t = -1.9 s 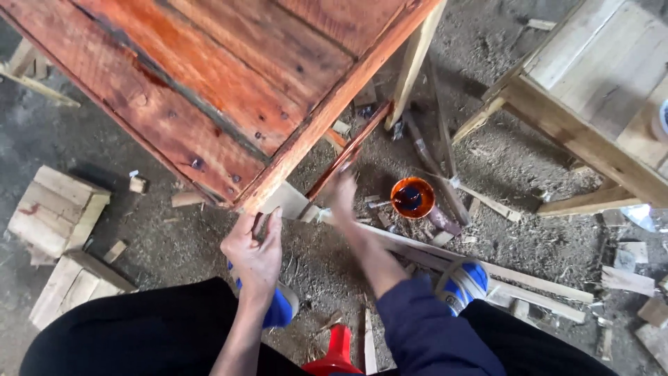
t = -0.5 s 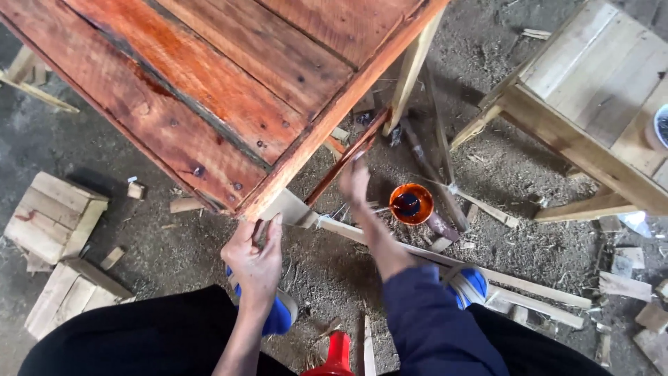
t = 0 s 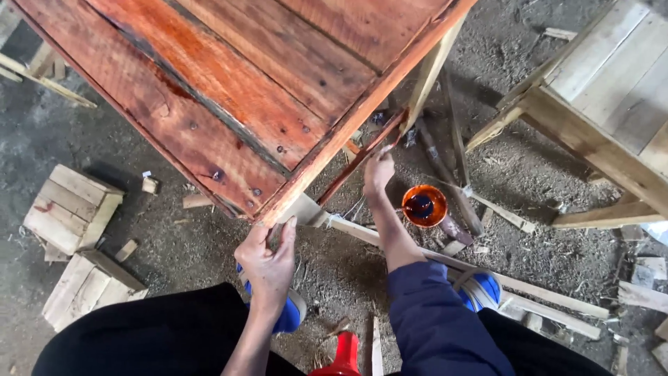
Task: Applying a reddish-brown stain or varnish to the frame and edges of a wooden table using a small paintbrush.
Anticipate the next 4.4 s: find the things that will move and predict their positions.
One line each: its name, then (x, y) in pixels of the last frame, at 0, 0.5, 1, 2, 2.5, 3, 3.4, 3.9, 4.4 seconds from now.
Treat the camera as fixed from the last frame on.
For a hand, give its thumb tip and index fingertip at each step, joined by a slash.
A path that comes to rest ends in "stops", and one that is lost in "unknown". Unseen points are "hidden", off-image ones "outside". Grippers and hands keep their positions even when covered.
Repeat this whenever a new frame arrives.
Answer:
red-stained wooden table: (250, 75) (253, 79) (251, 80) (254, 85) (257, 84) (255, 88) (254, 89) (252, 83) (257, 89)
small paintbrush: (388, 147) (381, 144) (381, 149) (370, 163) (375, 156) (372, 163) (373, 159) (352, 179) (374, 154)
left hand: (294, 222)/(286, 245) (284, 227)/(281, 221) (287, 228)/(282, 219) (289, 225)/(280, 209) (287, 229)/(280, 214) (287, 224)/(284, 217) (286, 225)/(283, 222) (289, 221)/(282, 223) (287, 222)/(284, 216)
right hand: (382, 152)/(371, 153) (369, 150)/(361, 157) (369, 156)/(361, 167) (357, 172)/(353, 177) (363, 160)/(355, 170) (358, 171)/(354, 176) (358, 168)/(356, 174) (338, 194)/(338, 195) (358, 161)/(355, 164)

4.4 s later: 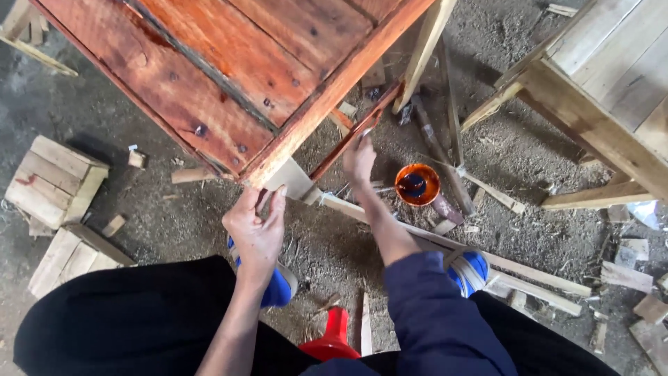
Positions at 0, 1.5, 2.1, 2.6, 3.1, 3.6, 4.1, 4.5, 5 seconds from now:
red-stained wooden table: (245, 50) (251, 50) (255, 52) (268, 59) (295, 45) (307, 36) stops
small paintbrush: (368, 129) (345, 161) (335, 174) (352, 156) (384, 134) (384, 121) hidden hidden hidden
left hand: (277, 193)/(274, 186) (280, 190)/(274, 183) (280, 192)/(275, 175) (279, 191)/(273, 172) (287, 186)/(280, 173) stops
right hand: (351, 136)/(349, 140) (331, 173)/(333, 176) (327, 181)/(325, 188) (344, 180)/(352, 155) (357, 128)/(375, 136) (358, 124)/(363, 126) (341, 136)/(348, 132) (348, 127)/(350, 131) (326, 151)/(331, 145)

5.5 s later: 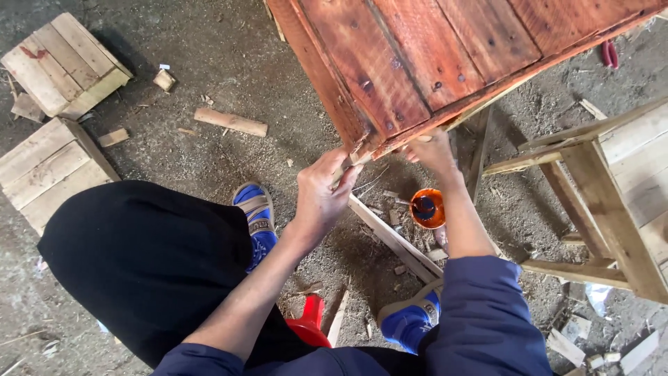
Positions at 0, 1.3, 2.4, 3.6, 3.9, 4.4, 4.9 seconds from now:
red-stained wooden table: (433, 40) (425, 31) (425, 25) (418, 39) (418, 37) (417, 37) (404, 34)
small paintbrush: (423, 139) hidden hidden hidden hidden (389, 141) (402, 151)
right hand: (403, 136)/(405, 142) (413, 131)/(415, 136) (445, 117)/(446, 119) (445, 119)/(448, 121) (444, 125)/(439, 127) (414, 130)/(414, 131) (429, 149)/(427, 143)

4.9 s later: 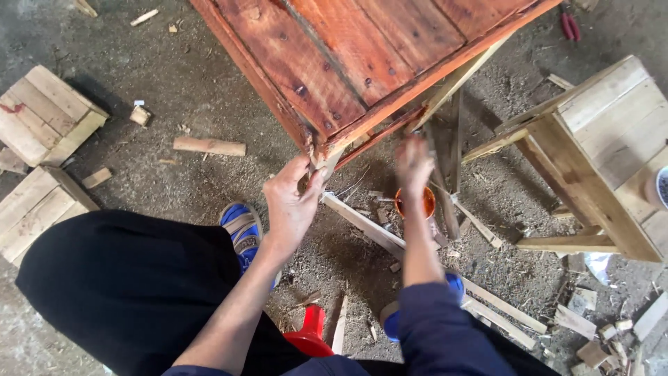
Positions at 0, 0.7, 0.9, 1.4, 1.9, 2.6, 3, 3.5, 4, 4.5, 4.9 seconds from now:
red-stained wooden table: (360, 40) (332, 38) (328, 49) (319, 61) (319, 61) (319, 61) (319, 61) (319, 61) (319, 61) (319, 61) (315, 18)
small paintbrush: (379, 151) (399, 161) (424, 172) (449, 218) (444, 223) (423, 215) (426, 216) (420, 218) (416, 169) (386, 145) (400, 135)
metal spoon: (388, 200) (388, 200) (388, 200) (388, 200) (396, 197) (394, 197) (393, 196) (393, 188) (399, 191) (407, 196) (407, 196)
left hand: (319, 169)/(323, 164) (318, 176)/(322, 166) (320, 174)/(308, 144) (381, 188)/(371, 186) (378, 192)/(377, 194) (379, 194)/(379, 195) (375, 192)/(377, 194) (375, 184)/(374, 185) (398, 197)/(395, 178) (342, 173)/(325, 154) (331, 164)/(325, 183)
right hand: (404, 146)/(401, 140) (386, 176)/(400, 167) (404, 188)/(415, 178) (436, 231)/(440, 227) (433, 240)/(436, 236) (418, 232)/(422, 227) (422, 231)/(420, 226) (417, 238)/(419, 233) (402, 182)/(401, 177) (372, 156)/(370, 155) (385, 153)/(386, 147)

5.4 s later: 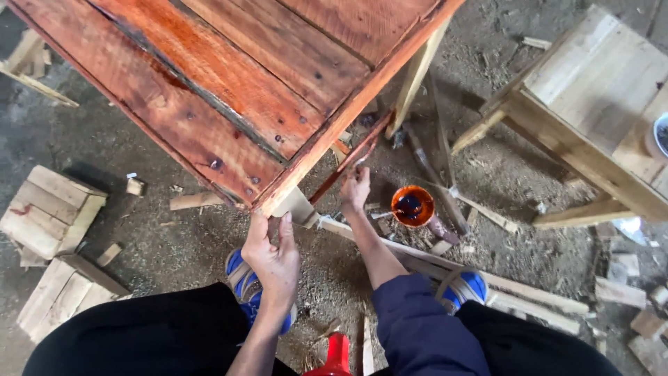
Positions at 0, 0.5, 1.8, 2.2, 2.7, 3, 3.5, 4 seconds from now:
red-stained wooden table: (246, 69) (250, 71) (324, 52) (332, 54) (331, 46) (333, 50) (330, 48) (308, 60)
small paintbrush: (362, 159) (377, 139) hidden hidden hidden hidden hidden hidden
left hand: (285, 220)/(270, 204) (287, 216)/(281, 208) (287, 204)/(283, 197) (289, 204)/(282, 195) (296, 206)/(290, 201) (293, 205)/(288, 199) (292, 203)/(290, 203) (283, 206)/(277, 206)
right hand: (354, 167)/(351, 171) (372, 147)/(368, 152) (389, 140)/(377, 147) (384, 141)/(372, 147) (394, 157)/(381, 159) (397, 161)/(383, 161) (365, 131)/(353, 129) (371, 144)/(361, 136)

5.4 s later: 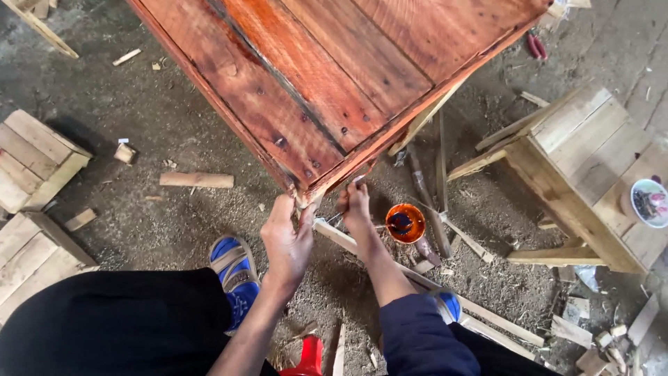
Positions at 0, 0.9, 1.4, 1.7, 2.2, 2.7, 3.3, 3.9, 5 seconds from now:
red-stained wooden table: (334, 61) (336, 62) (345, 58) (347, 57) (346, 68) (344, 48) outside (314, 68) (242, 44)
small paintbrush: (360, 176) (362, 172) (351, 180) (347, 184) (361, 172) (358, 177) (345, 187) (298, 191) (328, 185)
left hand: (306, 207)/(305, 207) (305, 207)/(302, 206) (308, 207)/(302, 208) (312, 206)/(302, 207) (307, 208)/(302, 207) (311, 208)/(305, 211) (312, 203)/(303, 193) (293, 223)/(287, 220) (249, 241)/(216, 214)
right hand: (352, 184)/(352, 186) (354, 174)/(349, 174) (342, 188)/(341, 191) (336, 192)/(336, 196) (353, 178)/(352, 175) (349, 182)/(347, 179) (334, 191)/(336, 194) (287, 202)/(290, 207) (319, 191)/(320, 188)

